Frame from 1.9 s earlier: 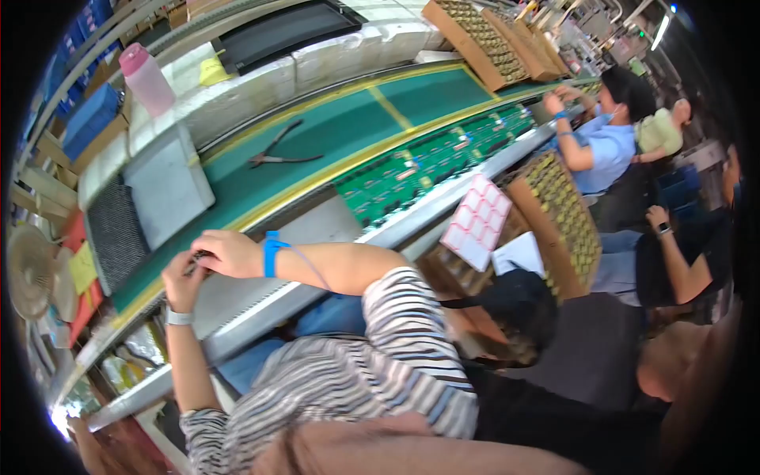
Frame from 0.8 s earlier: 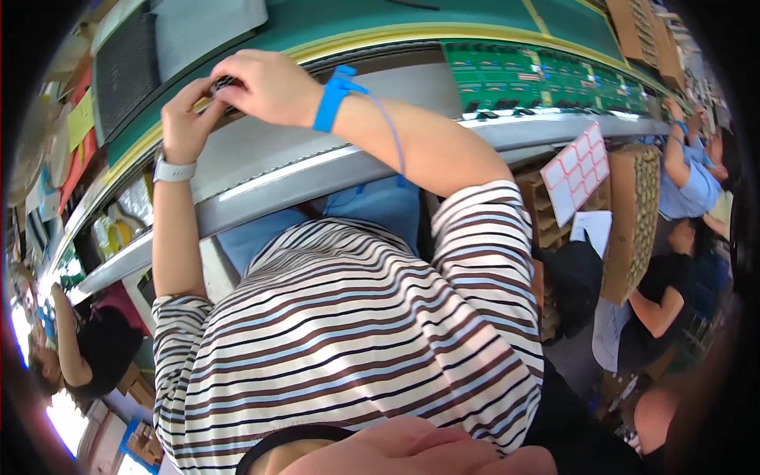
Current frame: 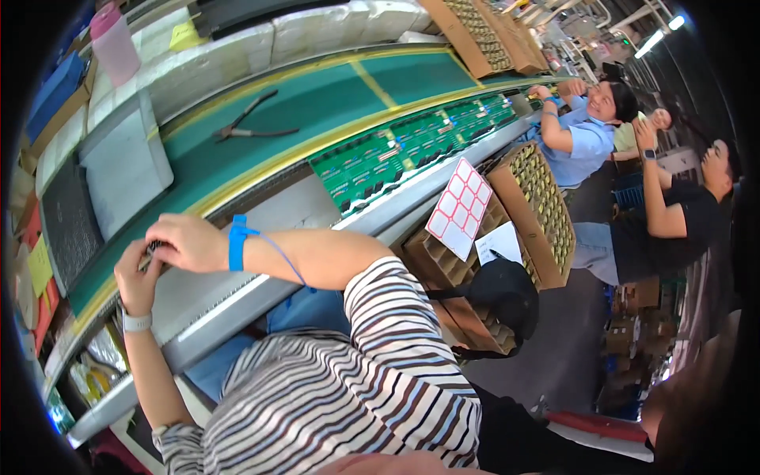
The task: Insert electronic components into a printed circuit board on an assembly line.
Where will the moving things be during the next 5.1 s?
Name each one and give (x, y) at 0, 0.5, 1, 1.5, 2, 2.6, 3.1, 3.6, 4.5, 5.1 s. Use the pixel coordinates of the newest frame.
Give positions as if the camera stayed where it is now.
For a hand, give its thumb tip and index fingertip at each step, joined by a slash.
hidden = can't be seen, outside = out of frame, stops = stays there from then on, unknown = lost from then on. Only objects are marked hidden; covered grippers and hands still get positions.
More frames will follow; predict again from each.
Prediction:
bunch of small black components: (154, 247) (153, 236) (157, 236) (171, 227) (175, 232) (167, 247) (172, 236) (170, 240) (159, 243) (160, 238)
left hand: (155, 258)/(150, 244) (152, 247)/(145, 234) (156, 246)/(150, 231) (175, 236)/(166, 218) (178, 241)/(169, 226) (174, 255)/(164, 240) (172, 245)/(163, 230) (170, 249)/(162, 235) (160, 249)/(152, 237) (162, 245)/(154, 233)
right hand: (159, 257)/(154, 243) (156, 250)/(152, 238) (157, 249)/(152, 235) (171, 236)/(163, 225) (177, 237)/(169, 225) (171, 253)/(162, 240) (173, 243)/(163, 231) (172, 248)/(162, 237) (162, 255)/(154, 242) (163, 251)/(154, 238)

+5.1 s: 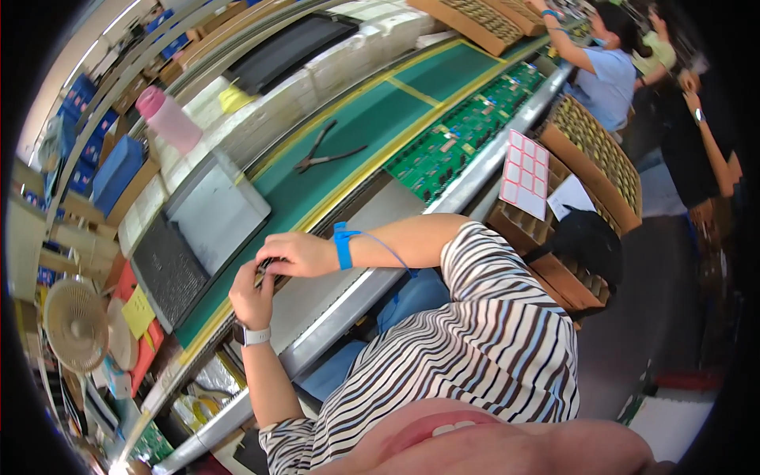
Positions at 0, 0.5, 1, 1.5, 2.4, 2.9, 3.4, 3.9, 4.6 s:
bunch of small black components: (267, 264) (274, 262) (276, 262) (280, 258) (284, 247) (288, 241) (287, 242) (289, 245) (284, 256)
left hand: (269, 271)/(259, 262) (273, 271)/(263, 260) (278, 271)/(267, 261) (281, 267)/(269, 255) (289, 256)/(277, 246) (291, 252)/(281, 243) (292, 253)/(282, 245) (293, 257)/(284, 248) (287, 266)/(277, 256)
right hand: (272, 273)/(262, 263) (276, 270)/(265, 262) (278, 268)/(267, 259) (282, 265)/(271, 258) (286, 251)/(277, 244) (289, 247)/(281, 240) (289, 248)/(280, 241) (289, 251)/(280, 243) (286, 262)/(275, 256)

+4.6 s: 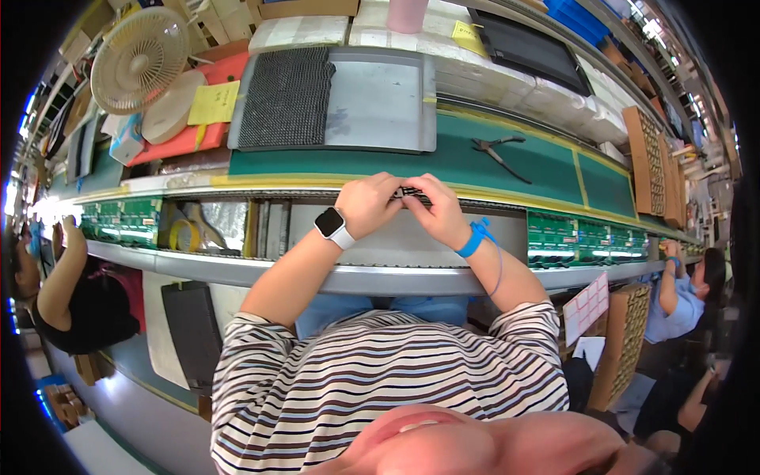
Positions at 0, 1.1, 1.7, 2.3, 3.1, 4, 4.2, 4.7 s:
bunch of small black components: (411, 192) (400, 198) (408, 196) (412, 195) (427, 175) (400, 176) stops
green circuit board: (139, 223) (139, 223) (139, 223) (139, 223) (151, 213) (171, 217) (169, 213) (175, 197)
left hand: (402, 201)/(403, 186) (389, 205)/(392, 188) (395, 204)/(395, 189) (393, 199)/(400, 184) (139, 195)/(117, 203) (309, 147)/(282, 122) (229, 160)/(206, 144) (159, 181)/(138, 178)
right hand: (408, 199)/(406, 185) (398, 205)/(396, 190) (404, 203)/(402, 188) (406, 201)/(405, 186) (426, 180)/(426, 172) (393, 184)/(395, 177) (389, 186)/(390, 176) (391, 181)/(392, 171)

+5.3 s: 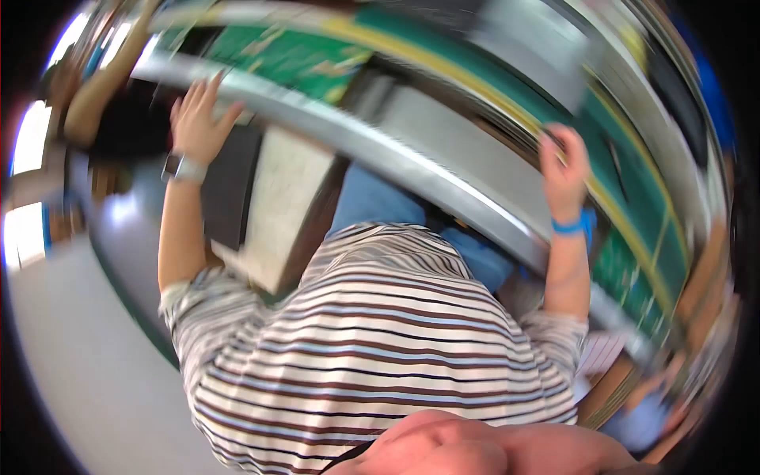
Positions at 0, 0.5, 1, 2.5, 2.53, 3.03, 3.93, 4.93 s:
bunch of small black components: (553, 140) (550, 128) (548, 132) (515, 126) (516, 126) (540, 133) (513, 141) (501, 99)
white foam box: (261, 196) (245, 189) (244, 187) (253, 182) (254, 182) (243, 184) (248, 177) (248, 177)
left hand: (235, 103)/(219, 73) (294, 216)/(271, 205) (283, 224)/(267, 215) (176, 224)/(192, 215) (177, 223)/(192, 215) (221, 194)/(191, 187) (309, 121)/(317, 50) (493, 102)/(507, 85)
right hand: (543, 139)/(550, 129) (552, 132)/(555, 122) (553, 137)/(555, 127) (516, 133)/(518, 121) (516, 132)/(518, 120) (543, 140)/(545, 127) (505, 150)/(513, 144) (493, 108)/(514, 87)

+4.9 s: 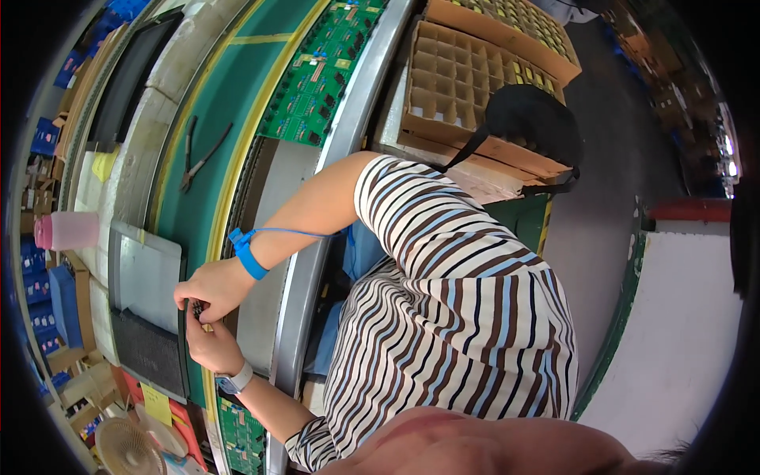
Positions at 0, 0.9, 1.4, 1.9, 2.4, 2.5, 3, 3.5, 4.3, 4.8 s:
bunch of small black components: (197, 309) (205, 305) (225, 452) (234, 443) (236, 415) (242, 414) (167, 351) (185, 333) stops
green circuit board: (241, 427) (241, 427) (243, 408) (244, 389) (245, 352) (246, 346) (218, 373) stops
green circuit board: (241, 457) (241, 457) (241, 461) (239, 442) (233, 413) (236, 413) (229, 411) stops
small black and silver component: hidden hidden (220, 301) (224, 301) (193, 300) (191, 302) (203, 300) (217, 306) (216, 310) hidden
left hand: (203, 310)/(187, 300) (212, 308)/(202, 297) (222, 444)/(219, 445) (234, 440)/(234, 441) (238, 419)/(232, 416) (243, 414)/(235, 410) (176, 349)/(162, 340) (191, 328)/(177, 322) (189, 325)/(180, 320) (189, 323)/(194, 315)
right hand: (204, 324)/(184, 305) (215, 300)/(200, 293) (225, 299)/(216, 303) (224, 297)/(219, 306) (195, 303)/(193, 307) (192, 297)/(191, 302) (198, 296)/(201, 305) (216, 299)/(214, 304) (219, 300)/(215, 309) (200, 330)/(189, 320)

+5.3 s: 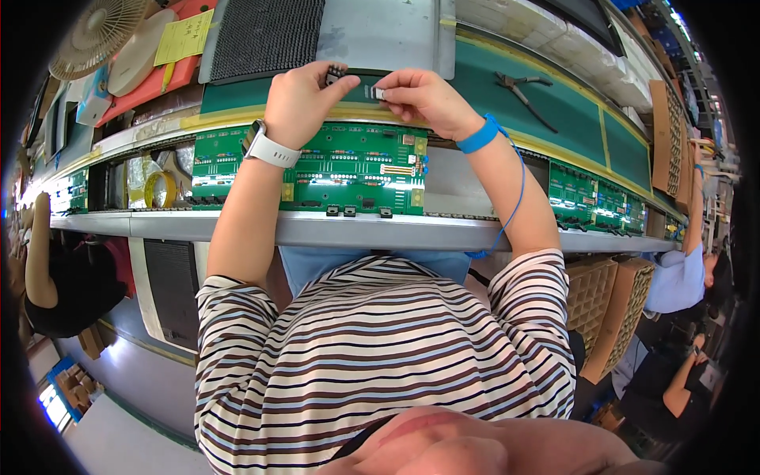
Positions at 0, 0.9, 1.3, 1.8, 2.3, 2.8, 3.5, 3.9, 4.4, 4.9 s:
bunch of small black components: (335, 74) (338, 76) (340, 77) (346, 81) (360, 87) (343, 81) (347, 81) (357, 85) hidden hidden
small black and silver component: (376, 93) (370, 120) (359, 126) hidden hidden hidden hidden hidden hidden hidden
small black and silver component: hidden hidden hidden hidden hidden hidden hidden hidden (368, 99) (361, 118)
left hand: (355, 82)/(342, 70) (357, 83)/(346, 66) (358, 85)/(349, 68) (362, 89)/(353, 72) (377, 95)/(375, 97) (362, 89)/(350, 75) (366, 89)/(356, 74) (375, 93)/(374, 92) (327, 98)/(300, 82) (299, 154)/(274, 126)
right hand: (385, 92)/(377, 92) (377, 119)/(367, 117) (375, 128)/(365, 126) (380, 131)/(370, 130) (371, 106)/(375, 92) (382, 108)/(374, 108) (380, 123)/(371, 120) (363, 110)/(366, 91) (378, 97)/(369, 96) (365, 112)/(355, 113)

